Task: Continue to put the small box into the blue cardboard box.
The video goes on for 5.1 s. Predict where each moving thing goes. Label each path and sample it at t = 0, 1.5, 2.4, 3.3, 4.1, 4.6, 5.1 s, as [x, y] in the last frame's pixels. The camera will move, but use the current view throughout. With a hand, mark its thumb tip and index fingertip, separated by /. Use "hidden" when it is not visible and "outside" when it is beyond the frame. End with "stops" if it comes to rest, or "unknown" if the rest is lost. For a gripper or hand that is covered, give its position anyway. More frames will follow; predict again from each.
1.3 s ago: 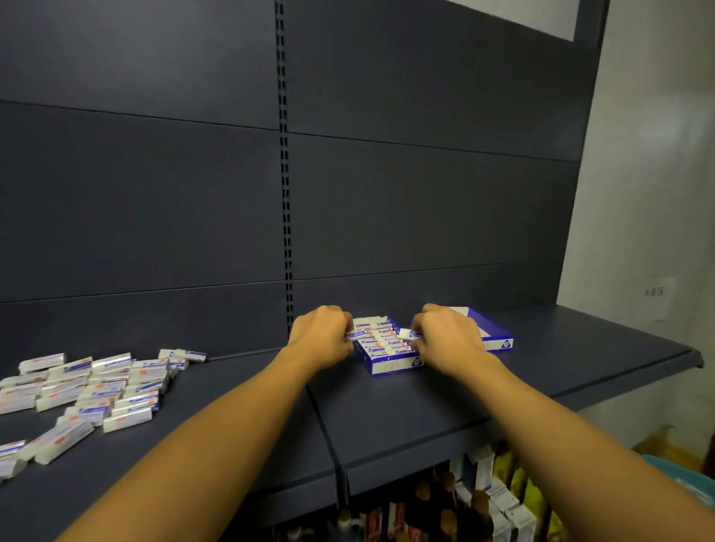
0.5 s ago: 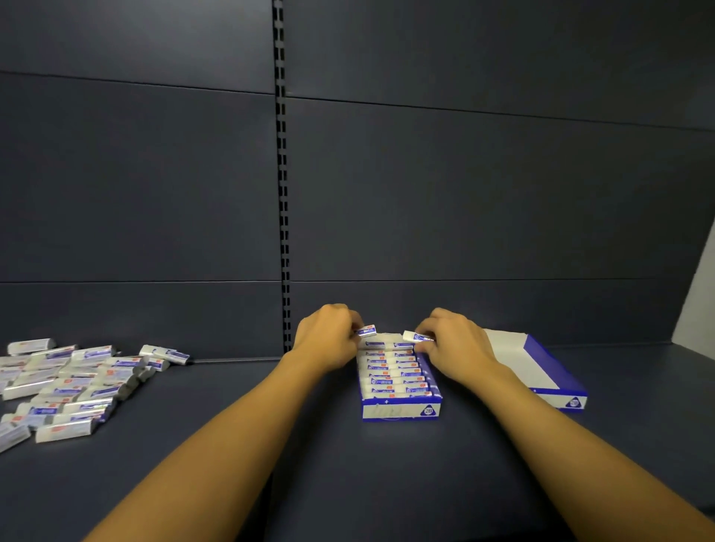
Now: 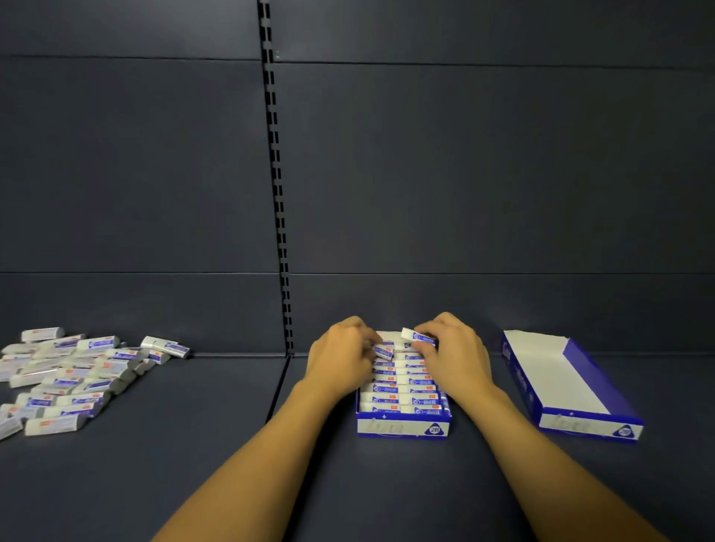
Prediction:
small white and blue box: [419, 338] [419, 332] [412, 352] [411, 348] hidden hidden hidden
left hand: [370, 344]/[380, 335] [370, 342]/[375, 329] [363, 343]/[368, 331] [359, 337]/[366, 330] [164, 370]/[153, 378] outside outside
right hand: [410, 340]/[417, 327] [412, 336]/[418, 321] [405, 355]/[409, 338] [411, 340]/[416, 325] [315, 359]/[320, 357] [170, 408]/[179, 401] [18, 457]/[51, 427]

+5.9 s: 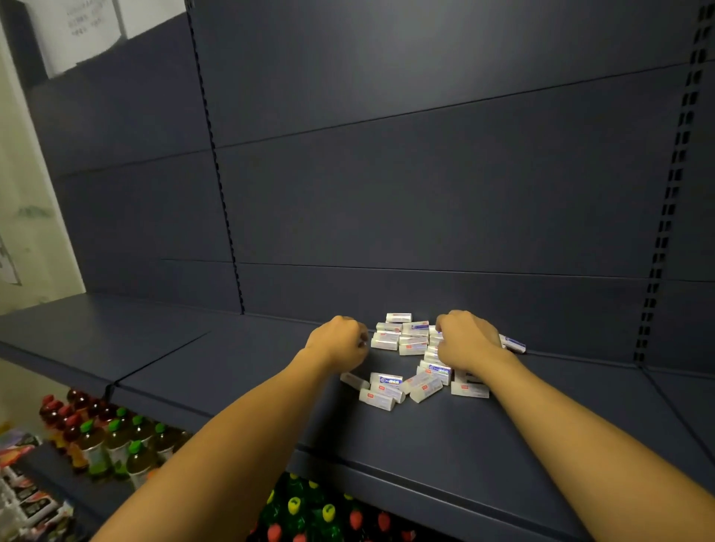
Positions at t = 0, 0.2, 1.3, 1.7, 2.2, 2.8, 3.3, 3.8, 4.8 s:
small white and blue box: [384, 344] [384, 344] [380, 348] [376, 348] [379, 349] [376, 340] [405, 323] [471, 334] outside
small white and blue box: [412, 349] [412, 349] [408, 351] [407, 356] [404, 353] [407, 339] [473, 352] [589, 374] hidden
left hand: [361, 341]/[365, 339] [364, 335]/[370, 332] [374, 345]/[376, 340] [371, 347]/[375, 338] [370, 353]/[381, 337] [368, 342]/[374, 334] [395, 324]/[402, 315] [451, 331]/[467, 328] [694, 384]/outside
right hand: [449, 341]/[439, 328] [441, 337]/[435, 323] [412, 347]/[408, 344] [412, 350]/[405, 347] [406, 355]/[401, 345] [415, 351]/[417, 346] [475, 343]/[477, 343] [605, 391]/[615, 373] outside

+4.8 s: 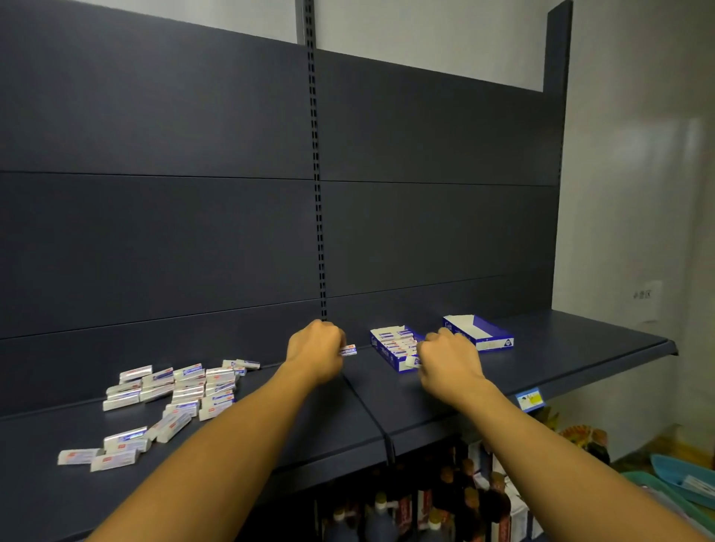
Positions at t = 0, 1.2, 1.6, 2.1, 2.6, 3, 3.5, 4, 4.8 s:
small white and blue box: [347, 350] [391, 318] [397, 325] [397, 333] stops
small white and blue box: hidden [412, 319] [409, 322] [410, 321] [412, 322] [411, 324] [407, 333] stops
left hand: [330, 348]/[341, 346] [381, 327]/[383, 322] [388, 332]/[387, 325] [388, 340]/[387, 331] stops
right hand: [429, 360]/[427, 352] [410, 322]/[408, 315] [408, 325]/[405, 319] [409, 325]/[408, 318] [411, 325]/[410, 317] [409, 327]/[407, 319] [404, 334]/[399, 325] [403, 339]/[399, 329] [404, 339]/[404, 336]

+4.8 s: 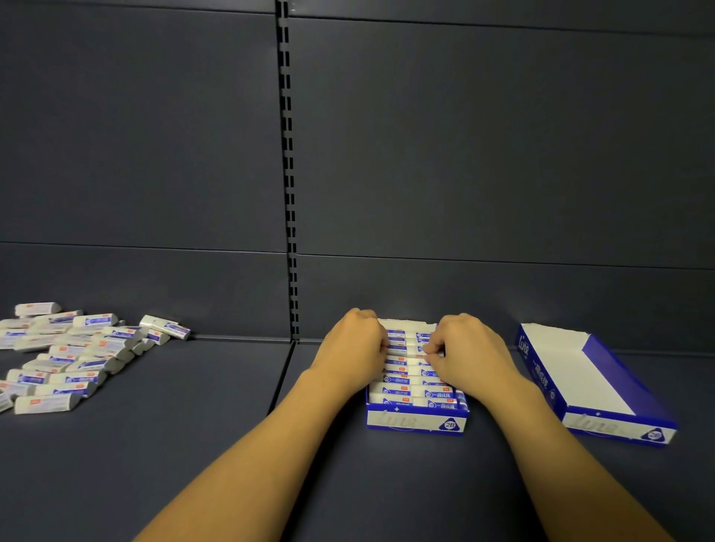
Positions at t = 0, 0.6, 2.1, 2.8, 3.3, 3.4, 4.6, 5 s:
small white and blue box: hidden hidden hidden [32, 343] [32, 343] [32, 343] [22, 346] [7, 356]
left hand: [388, 338]/[387, 332] [337, 327]/[339, 325] outside outside outside outside outside outside
right hand: [420, 352]/[425, 345] [433, 322]/[429, 309] [13, 414]/[46, 384] outside [21, 333]/[23, 317] [26, 330]/[23, 313] [29, 342]/[31, 339] [17, 357]/[8, 352]

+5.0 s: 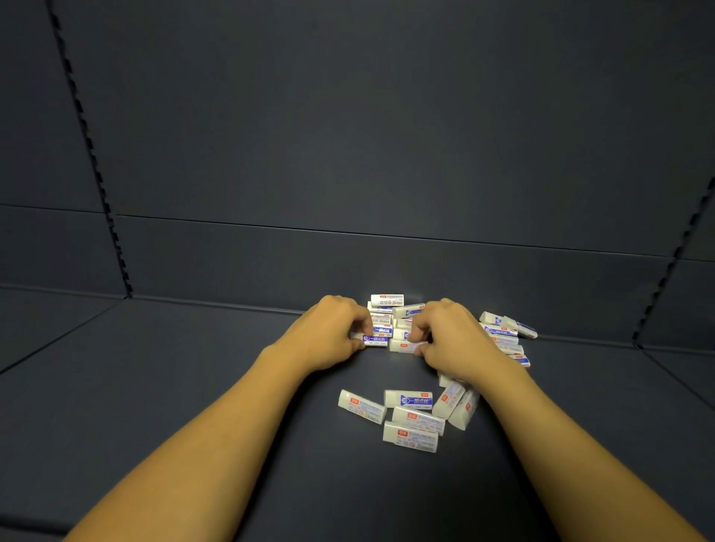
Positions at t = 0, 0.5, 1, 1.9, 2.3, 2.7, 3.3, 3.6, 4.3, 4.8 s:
small white and blue box: [375, 341] [372, 342] [373, 338] [374, 323] [384, 319] [434, 331] [586, 383] [713, 437] outside outside
small white and blue box: [407, 346] [406, 347] [409, 347] [417, 331] [435, 335] [512, 350] outside outside outside outside
left hand: [363, 341]/[370, 334] [360, 339]/[373, 328] [364, 338]/[371, 326] [357, 324]/[365, 310] [370, 316]/[380, 306] [424, 329]/[432, 315] [563, 382]/[577, 368] [688, 438]/[691, 419] outside outside
right hand: [417, 348]/[411, 343] [416, 345]/[416, 347] [410, 353]/[406, 335] [414, 332]/[410, 316] [436, 334]/[433, 317] [526, 351]/[514, 334] outside outside outside outside

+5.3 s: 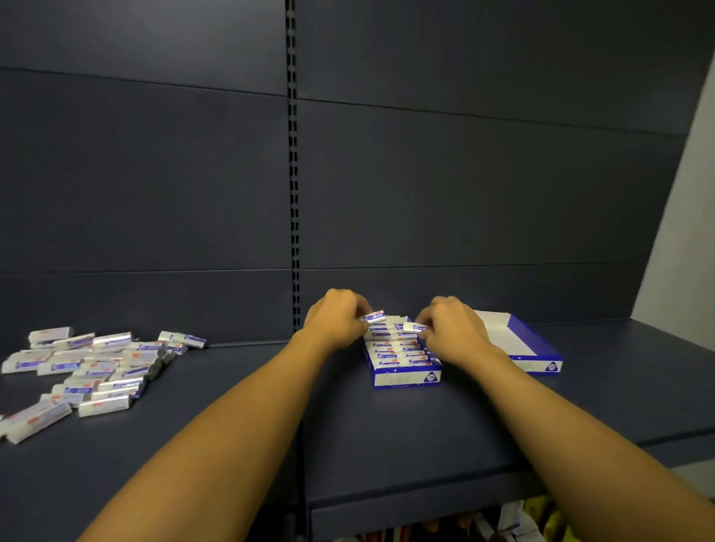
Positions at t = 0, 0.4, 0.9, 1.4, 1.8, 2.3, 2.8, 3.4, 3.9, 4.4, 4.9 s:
small white and blue box: [373, 317] [388, 327] [389, 333] stops
small white and blue box: [416, 327] [411, 329] [408, 327] [411, 329] [407, 335] [406, 340] [403, 342] [403, 343] [403, 342] [404, 341] hidden
left hand: [367, 322]/[370, 316] [378, 336]/[376, 323] [381, 339]/[382, 326] [376, 333]/[380, 325] [377, 334]/[377, 329] [378, 333]/[374, 329] [377, 333]/[373, 337] [379, 333]/[374, 334] [380, 332]/[375, 330] [377, 336]/[378, 333] [311, 342]/[312, 333]
right hand: [417, 331]/[415, 319] [410, 333]/[409, 321] [409, 330]/[408, 317] [411, 330]/[409, 315] [409, 335]/[406, 320] [405, 340]/[403, 327] [404, 339]/[406, 333] [404, 339]/[405, 333] [405, 339]/[408, 331] [405, 340]/[402, 330] [400, 334]/[394, 323]

